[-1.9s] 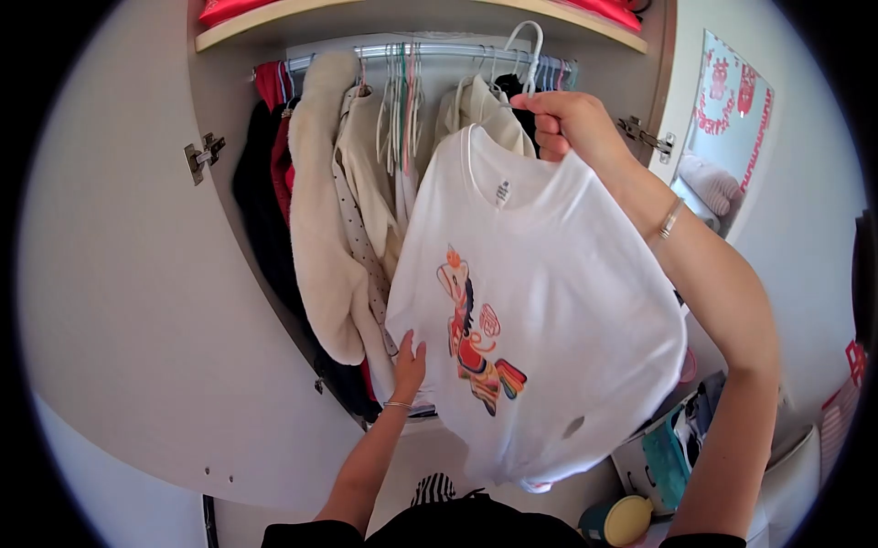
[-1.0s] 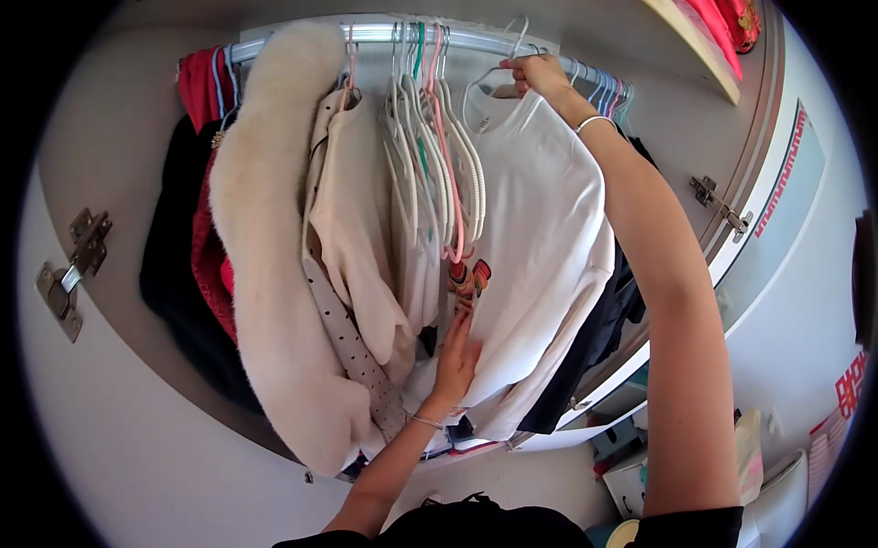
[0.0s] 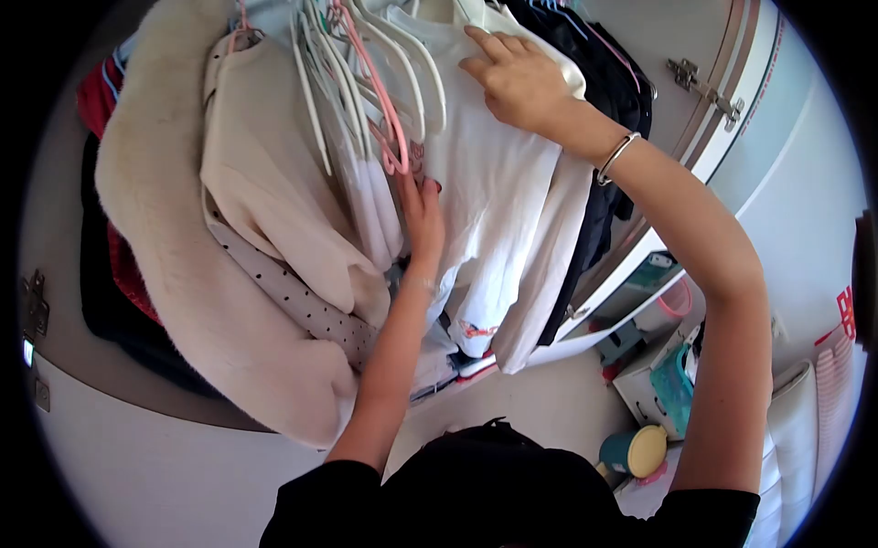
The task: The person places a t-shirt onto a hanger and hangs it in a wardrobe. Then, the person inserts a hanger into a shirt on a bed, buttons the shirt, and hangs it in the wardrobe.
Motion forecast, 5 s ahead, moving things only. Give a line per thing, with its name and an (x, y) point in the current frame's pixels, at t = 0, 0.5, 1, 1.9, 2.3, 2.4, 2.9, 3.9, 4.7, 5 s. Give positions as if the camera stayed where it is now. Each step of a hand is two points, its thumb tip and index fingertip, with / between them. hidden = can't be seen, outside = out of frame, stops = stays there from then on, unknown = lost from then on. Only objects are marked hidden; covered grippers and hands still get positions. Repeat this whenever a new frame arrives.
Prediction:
white horse-print t-shirt on hanger: (480, 178) (506, 121) (504, 148) (549, 189) stops
right hand: (493, 80)/(470, 57) (558, 82)/(549, 63) (542, 119)/(538, 93) outside/(699, 517) outside outside outside (478, 242)/(457, 199) (406, 142)/(402, 116) (427, 141)/(421, 110)

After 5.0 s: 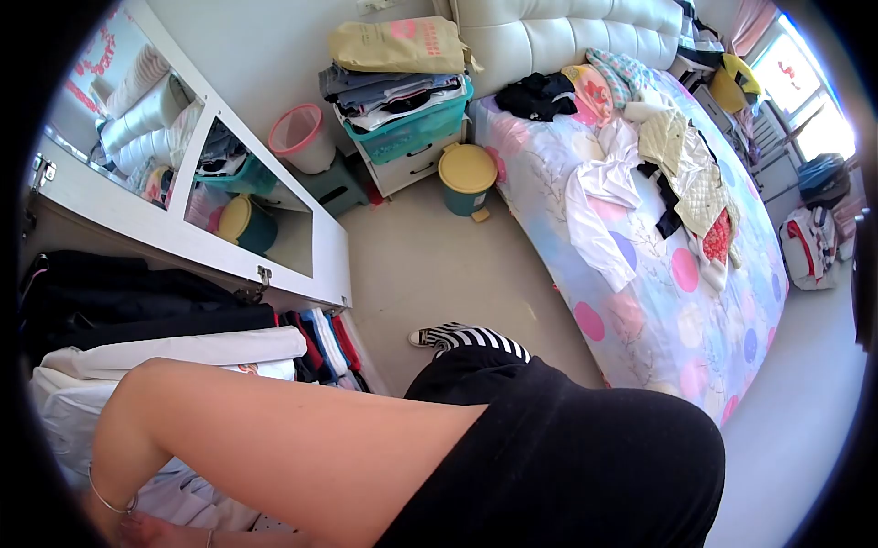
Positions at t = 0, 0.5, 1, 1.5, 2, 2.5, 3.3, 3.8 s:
left hand: (127, 507)/(118, 494) (137, 542)/(131, 539) outside outside unknown

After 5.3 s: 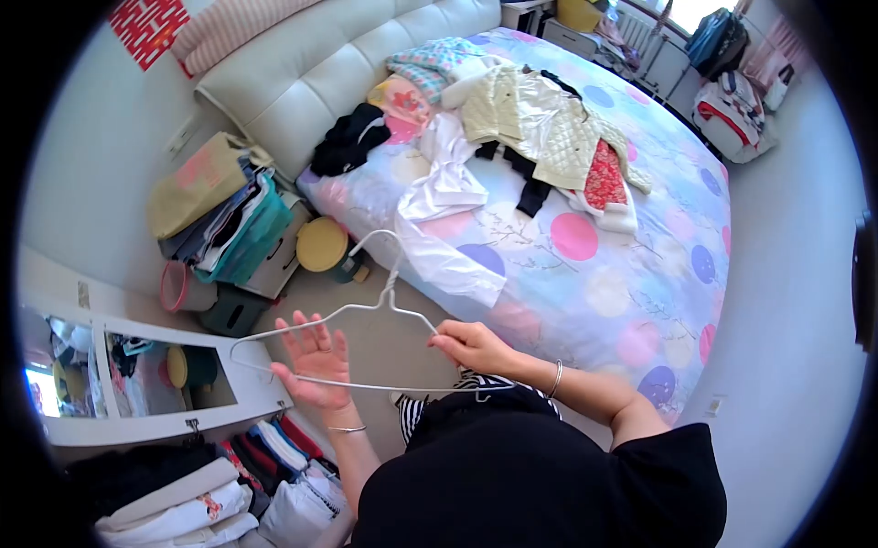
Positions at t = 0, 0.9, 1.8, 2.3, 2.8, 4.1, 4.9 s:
white wire hanger: (377, 336) (482, 210) (553, 282) (599, 350) (687, 356) (767, 323) (610, 357)
white button-up shirt: (439, 199) (439, 199) (501, 237) (537, 280) (596, 333) (640, 301) (595, 269)
left hand: (270, 370)/(278, 323) (418, 156)/(438, 161) (572, 287)/(579, 281) (579, 280)/(582, 280) (600, 322)/(609, 329) (663, 189)/(665, 181) (564, 287)/(555, 282)
right hand: (436, 343)/(435, 350) (514, 191)/(508, 195) (583, 281)/(576, 279) (651, 321)/(643, 329) (735, 310)/(729, 325) (772, 300)/(768, 310) (640, 331)/(636, 338)

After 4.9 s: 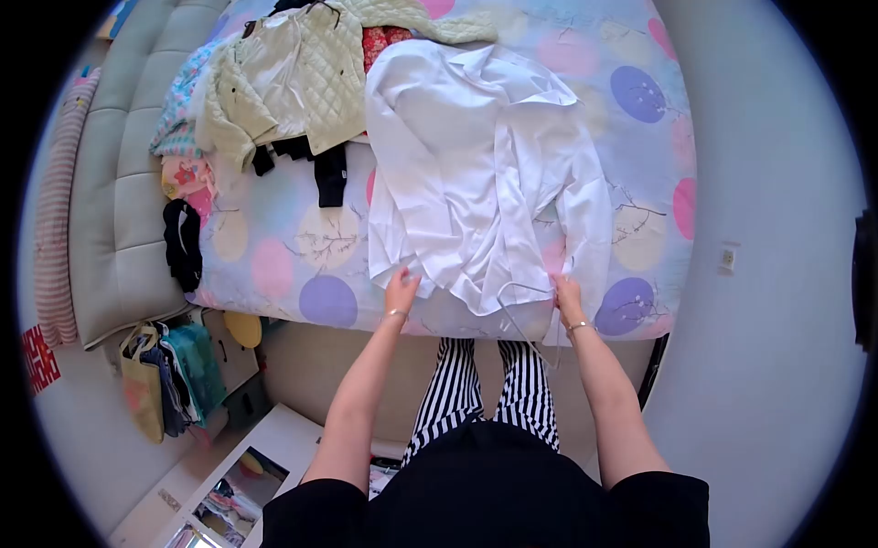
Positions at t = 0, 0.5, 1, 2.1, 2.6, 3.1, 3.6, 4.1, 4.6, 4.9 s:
white wire hanger: (528, 318) (468, 320) (474, 301) (605, 231) (609, 146) stops
white button-up shirt: (480, 178) (471, 183) (467, 172) (496, 189) (493, 170) (496, 172) (497, 172) (495, 171) (498, 181) (498, 183)
left hand: (417, 275)/(407, 269) (309, 205)/(315, 200) (368, 247)/(366, 250) (492, 208)/(499, 218) (497, 207)/(499, 209) (501, 213)/(497, 215) (499, 210)/(493, 211) (501, 208)/(493, 211) (497, 210)/(486, 207) (497, 210)/(486, 207)
right hand: (556, 272)/(554, 285) (503, 272)/(501, 281) (479, 272)/(488, 279) (596, 197)/(602, 193) (505, 194)/(511, 191) (508, 209)/(511, 215) (507, 213)/(512, 214) (508, 211)/(510, 209) (506, 212)/(508, 216) (505, 214)/(511, 217)

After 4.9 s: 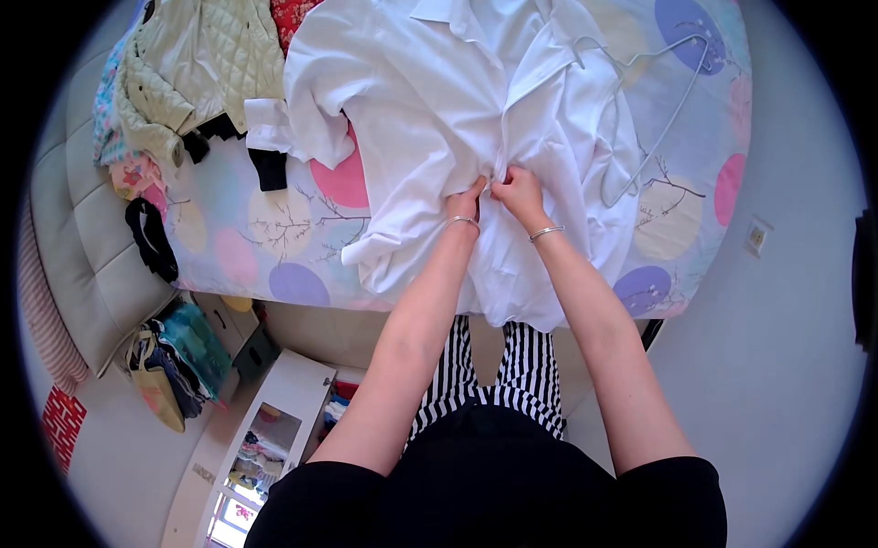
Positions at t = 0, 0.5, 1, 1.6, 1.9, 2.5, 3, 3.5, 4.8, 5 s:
white button-up shirt: (483, 144) (483, 146) (480, 161) (490, 149) (489, 136) (478, 142) (481, 142) (485, 142) (453, 168) (458, 178)
left hand: (484, 177)/(470, 169) (455, 183)/(466, 180) (400, 196)/(414, 190) (487, 130)/(505, 135) (500, 133)/(502, 135) (491, 144)/(477, 147) (486, 141)/(473, 135) (488, 143)/(475, 137) (309, 72)/(317, 54) (339, 76)/(348, 65)
right hand: (494, 186)/(502, 187) (508, 199)/(505, 192) (531, 235)/(529, 230) (517, 247)/(525, 247) (507, 179)/(516, 170) (500, 142)/(500, 156) (493, 145)/(490, 151) (492, 146)/(489, 148) (584, 96)/(584, 66) (580, 111)/(580, 91)

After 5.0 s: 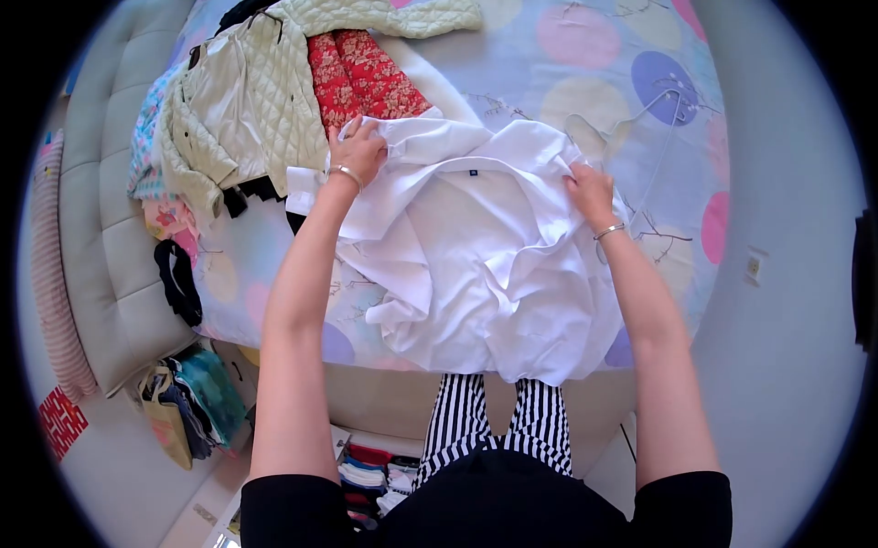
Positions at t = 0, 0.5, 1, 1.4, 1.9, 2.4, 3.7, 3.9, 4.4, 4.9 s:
white wire hanger: (638, 153) (638, 153) (638, 153) (638, 153) (638, 153) (638, 153) (638, 153) (638, 153) (658, 132) (763, 259)
white button-up shirt: (473, 247) (467, 341) (474, 403) outside (481, 342) (484, 243) (510, 262) (509, 249) (493, 231) (483, 238)
left hand: (375, 157)/(382, 148) (348, 385)/(352, 384) (367, 440)/(368, 441) outside (292, 182)/(271, 161) (397, 349)/(382, 342) (414, 326)/(411, 315) (482, 273)/(479, 265) (502, 242)/(492, 241) (494, 237)/(486, 236)
right hand: (571, 181)/(570, 164) (613, 381)/(615, 378) (611, 441)/(613, 437) (702, 546)/(696, 543) (696, 188)/(695, 175) (599, 348)/(597, 354) (617, 324)/(618, 329) (635, 237)/(631, 231) (654, 146)/(646, 140) (773, 262)/(762, 243)

